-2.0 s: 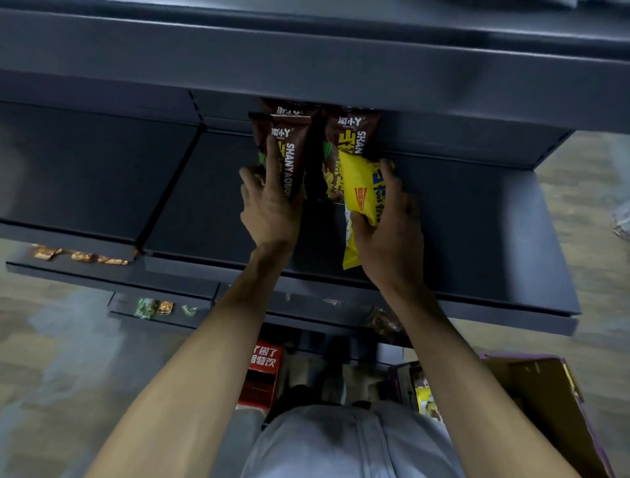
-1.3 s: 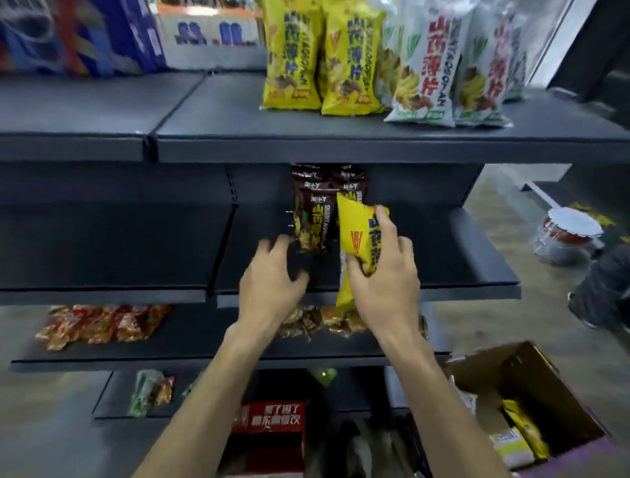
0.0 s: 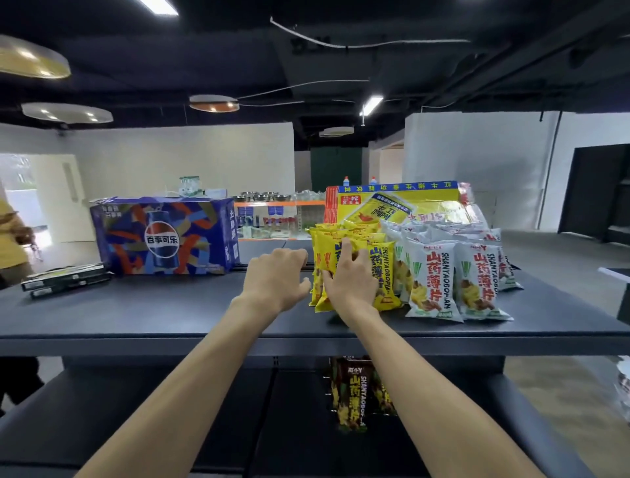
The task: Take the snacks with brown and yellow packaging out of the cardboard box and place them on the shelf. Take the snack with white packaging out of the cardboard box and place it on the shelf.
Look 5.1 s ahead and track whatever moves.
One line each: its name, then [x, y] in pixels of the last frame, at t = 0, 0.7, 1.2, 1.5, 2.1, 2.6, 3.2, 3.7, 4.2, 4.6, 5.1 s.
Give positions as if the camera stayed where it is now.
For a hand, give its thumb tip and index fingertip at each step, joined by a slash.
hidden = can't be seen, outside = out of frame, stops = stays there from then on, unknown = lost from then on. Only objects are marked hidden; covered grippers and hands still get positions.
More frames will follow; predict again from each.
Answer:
yellow snack bag: [333, 268] [332, 275] [342, 281] stops
left hand: [310, 271]/[302, 260] [295, 281]/[289, 267] [339, 292]/[334, 277] [444, 302]/[436, 286] outside outside outside outside outside outside outside
right hand: [323, 269]/[347, 238] [309, 300]/[351, 249] [369, 289]/[388, 264] [493, 309]/[507, 301] outside outside outside outside outside outside outside

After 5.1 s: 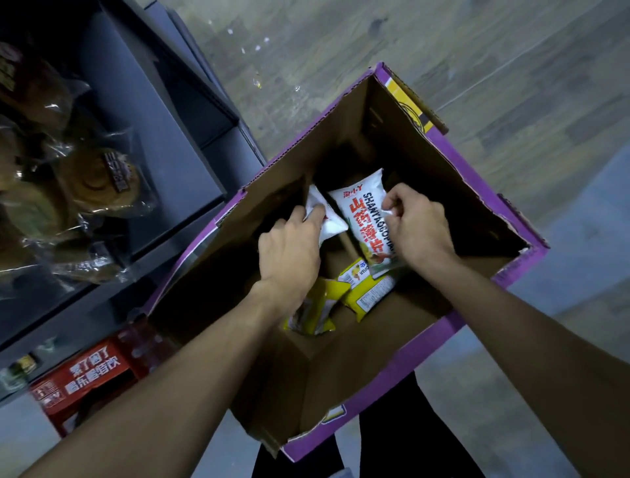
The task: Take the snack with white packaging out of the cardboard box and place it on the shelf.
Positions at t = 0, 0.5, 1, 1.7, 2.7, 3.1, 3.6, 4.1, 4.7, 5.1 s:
white snack bag: [321, 219] [324, 226] [320, 227] [288, 263] hidden hidden hidden hidden hidden hidden
white snack bag: [368, 221] [368, 207] [368, 205] [357, 230] hidden hidden hidden hidden hidden hidden
left hand: [304, 237]/[313, 205] [311, 250]/[318, 217] [312, 244]/[319, 210] [287, 281]/[280, 238] unknown
right hand: [392, 212]/[389, 207] [378, 232]/[368, 190] [378, 245]/[365, 194] [370, 272]/[362, 220] unknown

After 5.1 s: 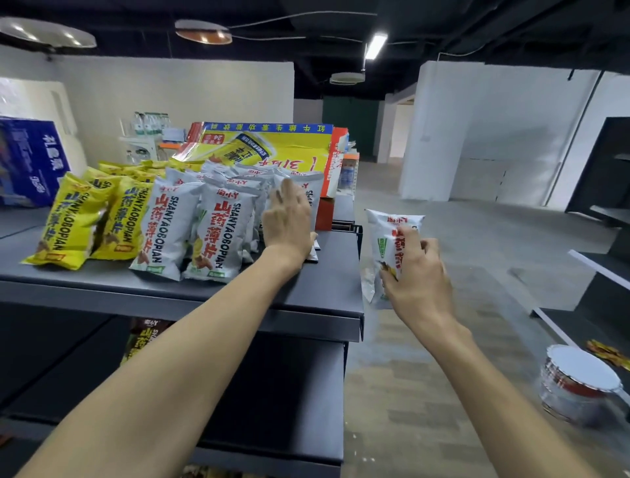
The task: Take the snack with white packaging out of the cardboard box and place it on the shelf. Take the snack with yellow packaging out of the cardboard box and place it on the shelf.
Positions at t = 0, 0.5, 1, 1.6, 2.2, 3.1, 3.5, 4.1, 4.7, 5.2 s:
white snack bag: [391, 254] [318, 192] [277, 221] [282, 232] stops
left hand: [315, 233]/[293, 188] [261, 175]/[265, 163] [219, 202]/[214, 186] [248, 235]/[250, 222] [443, 381]/[447, 369] outside outside outside outside outside
right hand: [384, 268]/[399, 232] [316, 215]/[320, 167] [262, 238]/[280, 196] [284, 248]/[301, 231] [466, 398]/[473, 390] outside outside outside outside outside

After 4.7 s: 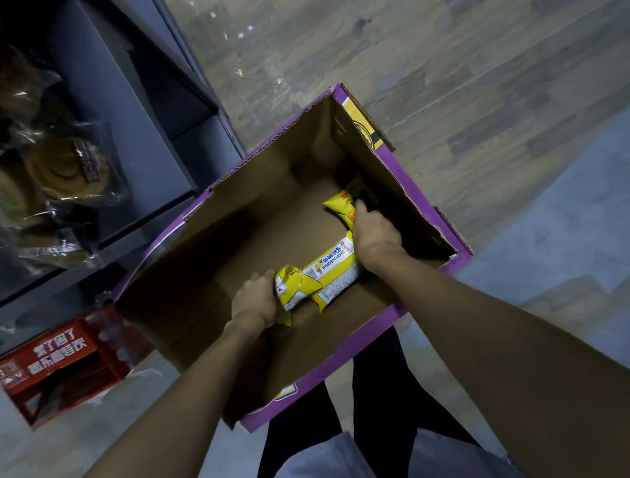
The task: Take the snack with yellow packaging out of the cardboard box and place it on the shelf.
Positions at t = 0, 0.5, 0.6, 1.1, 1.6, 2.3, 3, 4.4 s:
yellow snack bag: [291, 289] [258, 245] [280, 243] [293, 241] [279, 245] [267, 250] [180, 342] hidden
yellow snack bag: [348, 209] [328, 194] [323, 199] [325, 197] [337, 192] [325, 193] [330, 291] hidden
left hand: [286, 316]/[276, 281] [271, 263]/[238, 243] [292, 263]/[262, 242] [293, 267]/[291, 227] [274, 271]/[275, 225] [276, 272]/[263, 231] [212, 440]/[121, 357] unknown
right hand: [367, 225]/[362, 199] [348, 206]/[339, 173] [342, 211]/[332, 180] [349, 226]/[327, 176] [351, 228]/[338, 175] [347, 222]/[333, 177] [321, 379]/[368, 258] unknown

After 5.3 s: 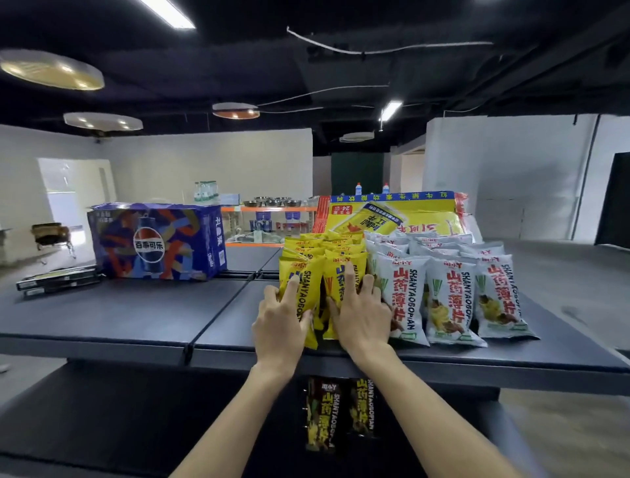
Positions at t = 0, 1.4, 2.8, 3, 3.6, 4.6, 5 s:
yellow snack bag: [300, 294] [283, 307] hidden hidden hidden hidden hidden
yellow snack bag: [345, 286] [344, 301] stops
left hand: [311, 311]/[295, 278] [308, 343]/[292, 302] outside outside outside outside outside
right hand: [330, 295]/[354, 261] [347, 378]/[357, 350] outside outside outside outside outside

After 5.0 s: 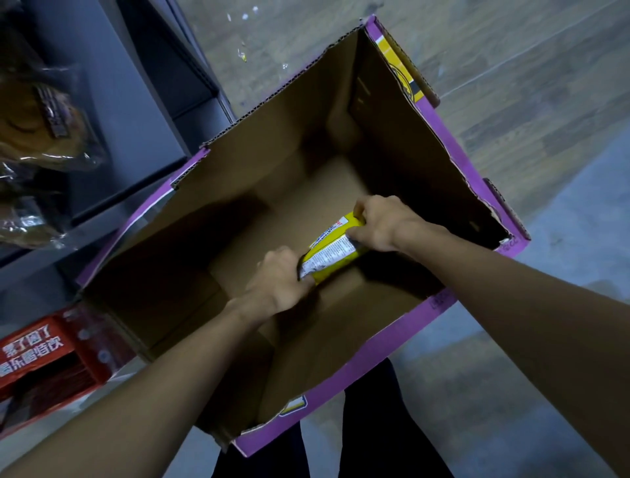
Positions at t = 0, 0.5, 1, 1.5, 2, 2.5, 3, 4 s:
yellow snack bag: [331, 249] [308, 219] [304, 223] [300, 216] [299, 225] hidden hidden hidden
left hand: [313, 275]/[310, 259] [282, 234]/[276, 214] [305, 299]/[311, 262] [279, 286]/[272, 273] [253, 309]/[249, 282] unknown
right hand: [348, 231]/[357, 216] [329, 189]/[343, 192] [313, 239]/[312, 201] [311, 248]/[295, 194] [313, 262]/[302, 192] unknown

